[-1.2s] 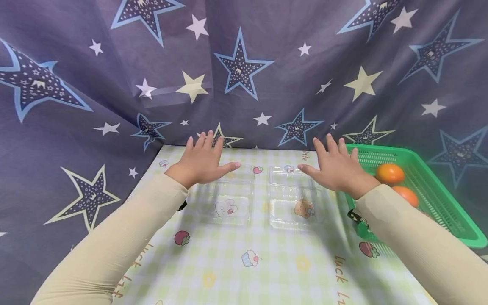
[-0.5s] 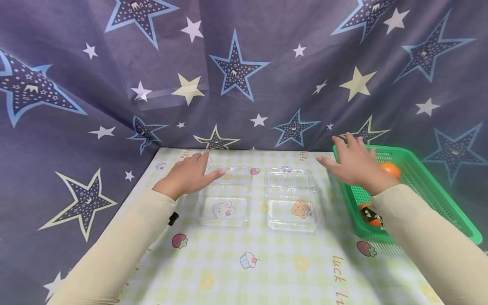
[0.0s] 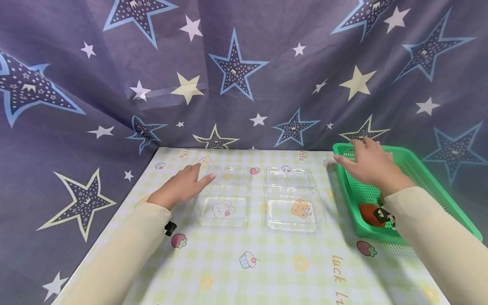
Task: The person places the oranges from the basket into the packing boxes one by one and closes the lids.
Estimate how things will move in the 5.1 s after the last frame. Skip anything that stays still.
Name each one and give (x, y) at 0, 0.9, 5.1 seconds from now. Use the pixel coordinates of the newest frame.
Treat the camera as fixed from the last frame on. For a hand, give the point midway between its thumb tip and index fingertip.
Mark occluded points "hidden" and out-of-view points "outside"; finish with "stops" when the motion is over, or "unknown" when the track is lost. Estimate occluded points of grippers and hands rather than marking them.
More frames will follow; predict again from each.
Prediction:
left hand: (201, 168) (196, 188) (190, 206)
right hand: (336, 147) (363, 152) unknown

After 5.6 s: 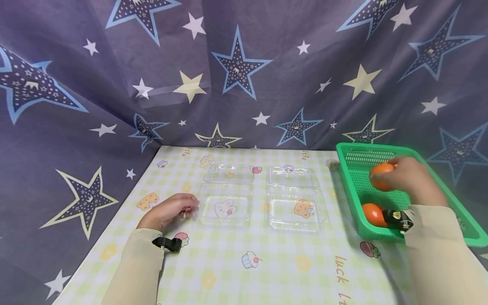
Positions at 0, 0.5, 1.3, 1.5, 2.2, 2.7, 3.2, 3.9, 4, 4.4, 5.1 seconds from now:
orange: (384, 176) (389, 170) (378, 160) (364, 159) (350, 157) (331, 161) (313, 166) (278, 169) (273, 170) (254, 173) (241, 181)
right hand: (369, 173) (379, 161) (366, 152) (353, 153) (334, 152) (320, 159) (300, 164) (269, 168) (264, 169) (246, 173) (234, 181)

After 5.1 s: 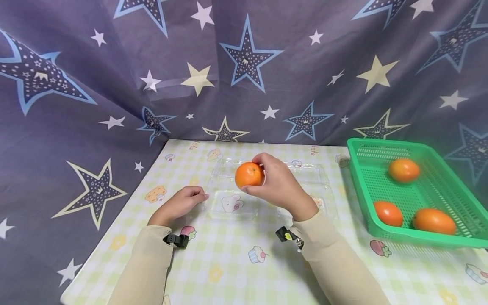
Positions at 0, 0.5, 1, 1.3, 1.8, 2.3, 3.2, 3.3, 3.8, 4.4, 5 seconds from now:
orange: (249, 176) (238, 185) (231, 192) (229, 195) (228, 198) (226, 198) stops
right hand: (242, 177) (231, 184) (226, 191) (223, 195) (221, 197) (219, 197) (219, 198) (219, 198) (219, 197) (220, 196) (222, 190)

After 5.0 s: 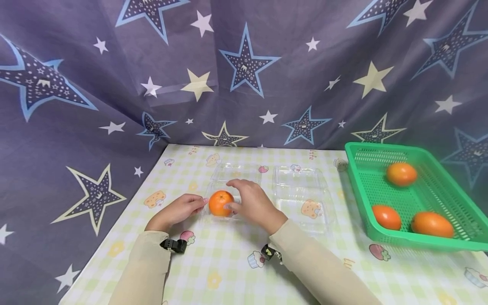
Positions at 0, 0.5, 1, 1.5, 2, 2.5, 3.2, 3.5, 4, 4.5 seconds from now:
right hand: (221, 193) (230, 183) (244, 175) (261, 166) (280, 160) (304, 154) (337, 150) (348, 151) (367, 155) (383, 161)

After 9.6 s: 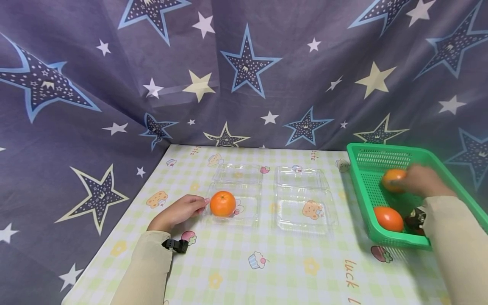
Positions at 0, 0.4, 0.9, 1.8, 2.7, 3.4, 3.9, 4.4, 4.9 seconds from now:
orange: (396, 180) (396, 181) (399, 175) (404, 164) (406, 153) (406, 147) (404, 149) (410, 144) (398, 146)

